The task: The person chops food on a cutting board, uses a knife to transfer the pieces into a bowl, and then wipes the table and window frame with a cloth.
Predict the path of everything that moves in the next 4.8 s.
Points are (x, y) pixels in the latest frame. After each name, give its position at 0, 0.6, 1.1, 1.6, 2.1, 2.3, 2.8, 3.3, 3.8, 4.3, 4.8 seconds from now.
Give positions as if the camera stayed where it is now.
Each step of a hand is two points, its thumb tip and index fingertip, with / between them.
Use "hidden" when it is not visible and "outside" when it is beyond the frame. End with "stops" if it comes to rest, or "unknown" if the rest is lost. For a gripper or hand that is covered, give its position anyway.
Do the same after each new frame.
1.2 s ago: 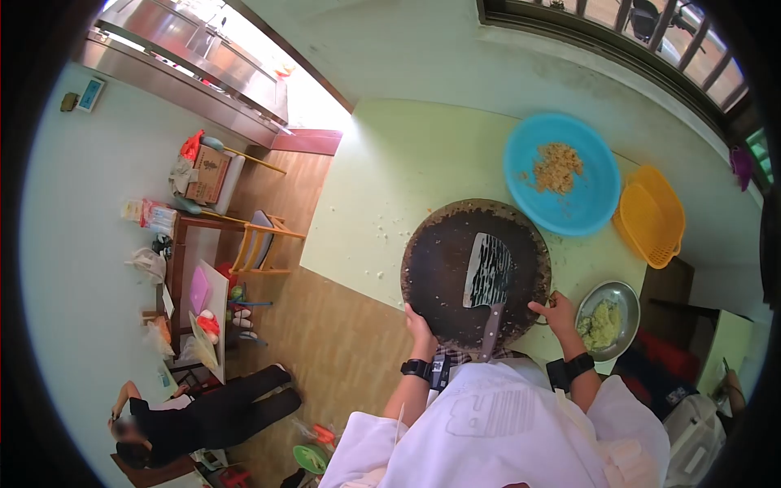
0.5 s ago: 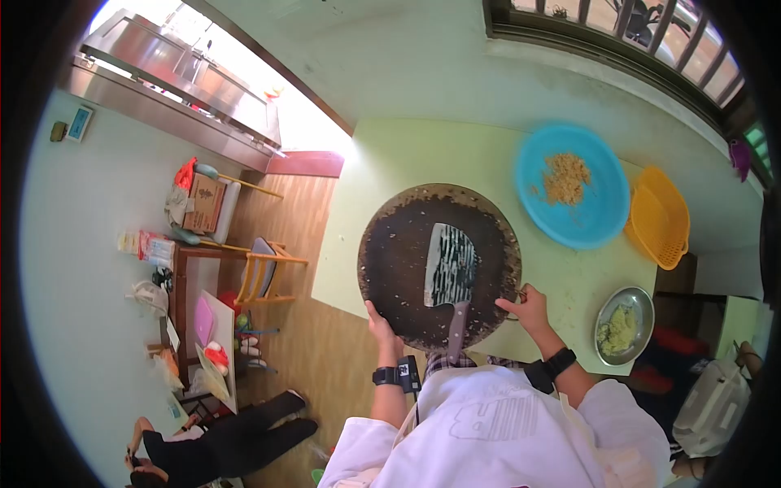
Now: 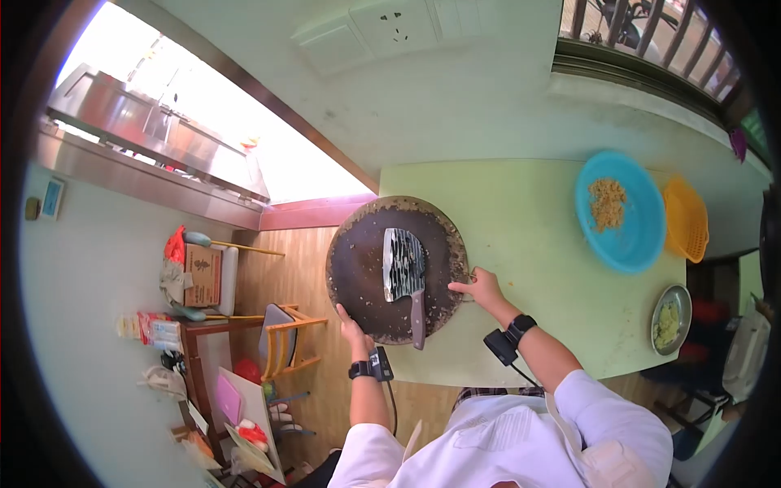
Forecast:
round dark wooden cutting board: (397, 270) (400, 243) (401, 241) (402, 246) (396, 246) (401, 241) (413, 239) (414, 238) (416, 231) stops
cleaver with patterned blade: (405, 272) (406, 247) (409, 244) (410, 250) (402, 252) (408, 247) (422, 244) (423, 241) (424, 232) stops
left hand: (337, 304)/(352, 302) (338, 265)/(353, 267) (340, 269)/(354, 271) (335, 266)/(350, 268) (330, 258)/(341, 260) (337, 258)/(348, 261) (349, 261)/(357, 267) (357, 270)/(361, 277) (436, 285)/(419, 257) (494, 315)/(495, 291) (497, 295)/(479, 272)
right hand: (449, 286)/(475, 284) (446, 266)/(468, 268) (455, 255)/(473, 260) (469, 216)/(459, 197) (482, 219)/(492, 198) (489, 223)/(504, 199) (523, 235)/(544, 219) (539, 197)/(556, 186) (545, 203)/(564, 189) (509, 272)/(511, 246) (496, 273)/(487, 250)

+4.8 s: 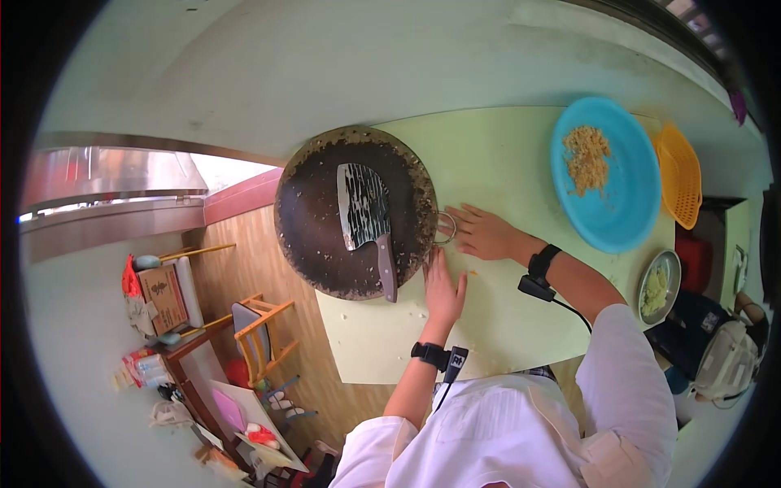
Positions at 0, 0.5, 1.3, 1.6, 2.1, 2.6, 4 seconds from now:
purple cloth: (737, 106) (737, 106) (737, 106) (737, 106) (737, 106) (737, 106) (677, 336)
left hand: (464, 274)/(439, 250) (468, 285)/(451, 263) (497, 296)/(495, 268) (503, 224)/(483, 200) (507, 303)/(514, 286) (519, 304)/(521, 291) (511, 351)/(514, 336)
right hand: (460, 249)/(444, 223) (487, 272)/(473, 247) (534, 236)/(539, 204) (520, 259)/(527, 228) (562, 289)/(555, 279) (742, 154)/(745, 147) (690, 325)/(689, 326)

